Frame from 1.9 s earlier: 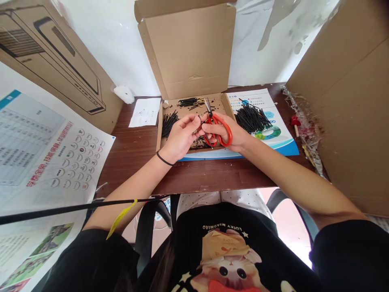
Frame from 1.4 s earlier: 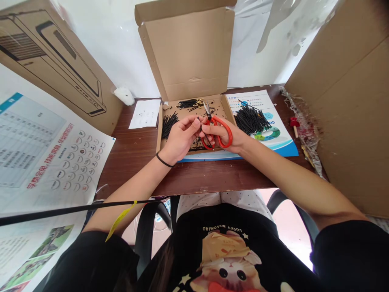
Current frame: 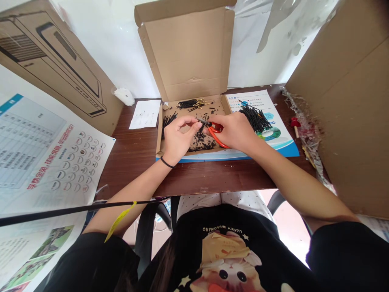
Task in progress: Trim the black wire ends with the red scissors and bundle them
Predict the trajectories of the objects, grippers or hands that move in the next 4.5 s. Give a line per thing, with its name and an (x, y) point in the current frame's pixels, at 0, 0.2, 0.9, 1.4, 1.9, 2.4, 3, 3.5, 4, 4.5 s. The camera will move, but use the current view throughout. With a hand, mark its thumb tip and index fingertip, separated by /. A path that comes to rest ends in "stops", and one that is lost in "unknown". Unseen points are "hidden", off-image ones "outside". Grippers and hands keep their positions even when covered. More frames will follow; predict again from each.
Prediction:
red-handled scissors: (213, 131) (214, 130) (218, 117) (216, 123) (215, 125) (221, 120) (243, 113) (242, 109) (237, 111) (213, 125)
short black wire: (200, 122) (200, 123) (205, 129) (205, 134) (201, 126) (206, 122) hidden hidden hidden hidden
short black wire: hidden hidden hidden hidden hidden hidden hidden hidden (178, 129) (201, 119)
left hand: (201, 124)/(198, 122) (201, 124)/(198, 123) (207, 113)/(203, 114) (205, 120)/(202, 120) (198, 112)/(199, 123) (199, 115)/(200, 121) (178, 122)/(175, 123) (172, 128)/(172, 131) (173, 131)/(173, 134) (194, 127)/(197, 126)
right hand: (203, 130)/(209, 127) (204, 131)/(210, 129) (201, 125)/(206, 118) (200, 130)/(206, 123) (198, 135)/(205, 124) (207, 129)/(211, 118) (247, 111)/(246, 107) (245, 105)/(245, 103) (238, 107)/(238, 107) (208, 120)/(202, 114)

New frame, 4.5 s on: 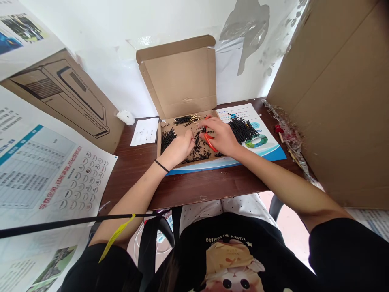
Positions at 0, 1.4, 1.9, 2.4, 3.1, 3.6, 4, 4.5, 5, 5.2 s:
red-handled scissors: (207, 137) (221, 124) (219, 126) (207, 138) (210, 137) (207, 140) (208, 141) (208, 141) (209, 141) (209, 138)
short black wire: (196, 133) (204, 114) (202, 115) (194, 133) stops
left hand: (191, 140)/(193, 139) (202, 130)/(201, 126) (183, 130)/(183, 134) (193, 124)/(196, 124) (198, 130)/(196, 130) (198, 131)/(196, 131) (198, 131)/(195, 132) stops
right hand: (202, 134)/(196, 128) (207, 123)/(212, 121) (206, 123)/(210, 122) (194, 141)/(198, 138) (199, 135)/(206, 138) (197, 139)/(204, 140) (198, 139)/(204, 141) (200, 139)/(205, 139) (200, 140)/(209, 142) (200, 136)/(209, 140)

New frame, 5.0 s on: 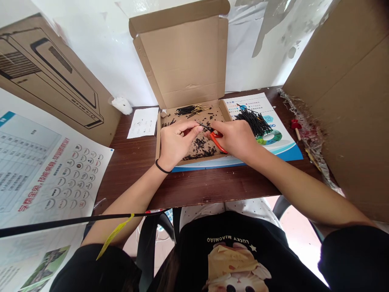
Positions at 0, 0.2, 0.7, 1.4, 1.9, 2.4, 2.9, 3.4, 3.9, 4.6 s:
right hand: (205, 134)/(214, 136) (205, 130)/(215, 134) (204, 133)/(212, 134) (203, 132)/(212, 133) (204, 129)/(216, 136) (202, 133)/(213, 136) (204, 130)/(215, 136) (204, 126)/(216, 134) (203, 131)/(210, 129) (205, 127)/(216, 134)

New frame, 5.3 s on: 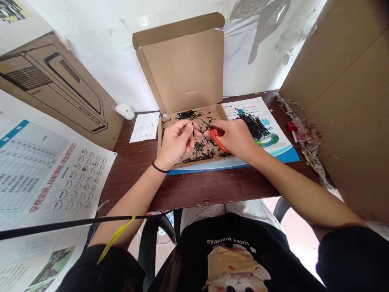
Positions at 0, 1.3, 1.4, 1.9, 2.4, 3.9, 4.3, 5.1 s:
red-handled scissors: (215, 134) (213, 137) (213, 137) (213, 136) (214, 136) (219, 127) (218, 129) (215, 134)
short black wire: (194, 126) (198, 128) (198, 129) (197, 127) (198, 128) (200, 136) (198, 160) (199, 132)
left hand: (197, 122)/(197, 129) (201, 126)/(198, 131) (201, 126)/(198, 131) (200, 124)/(200, 130) (201, 126)/(201, 133) (204, 134)/(211, 131) (208, 142)/(214, 135) (203, 128)/(201, 134)
right hand: (203, 133)/(216, 139) (204, 136)/(211, 135) (204, 135)/(212, 136) (203, 134)/(211, 135) (204, 135)/(213, 137) (212, 122)/(213, 126) (206, 129)/(208, 125) (202, 133)/(211, 136)

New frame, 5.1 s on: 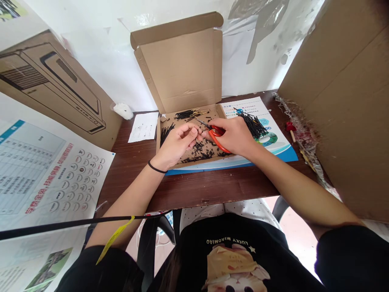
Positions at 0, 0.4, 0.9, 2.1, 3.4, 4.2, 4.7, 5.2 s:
right hand: (200, 133)/(210, 135) (201, 136)/(206, 134) (201, 136)/(207, 135) (203, 135)/(209, 135) (198, 134)/(203, 125) (199, 132)/(205, 129) (199, 137)/(203, 136) (201, 136)/(204, 134)

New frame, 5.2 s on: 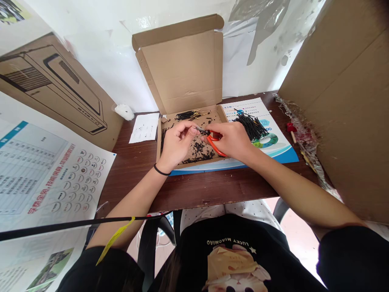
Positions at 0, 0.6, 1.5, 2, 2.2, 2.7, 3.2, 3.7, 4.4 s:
red-handled scissors: (211, 139) (211, 138) (211, 137) (211, 138) (212, 138) (214, 133) (215, 133) (219, 131) (216, 133)
short black wire: (197, 129) (197, 129) (196, 128) (196, 129) (198, 130) (198, 129) (200, 132) (201, 127) (201, 136)
left hand: (199, 127)/(199, 130) (200, 128)/(199, 130) (199, 128)/(199, 130) (200, 129)/(199, 131) (200, 129)/(200, 132) (200, 126)/(199, 129) (200, 126)/(199, 129) (202, 136)/(196, 145) (196, 125)/(199, 128)

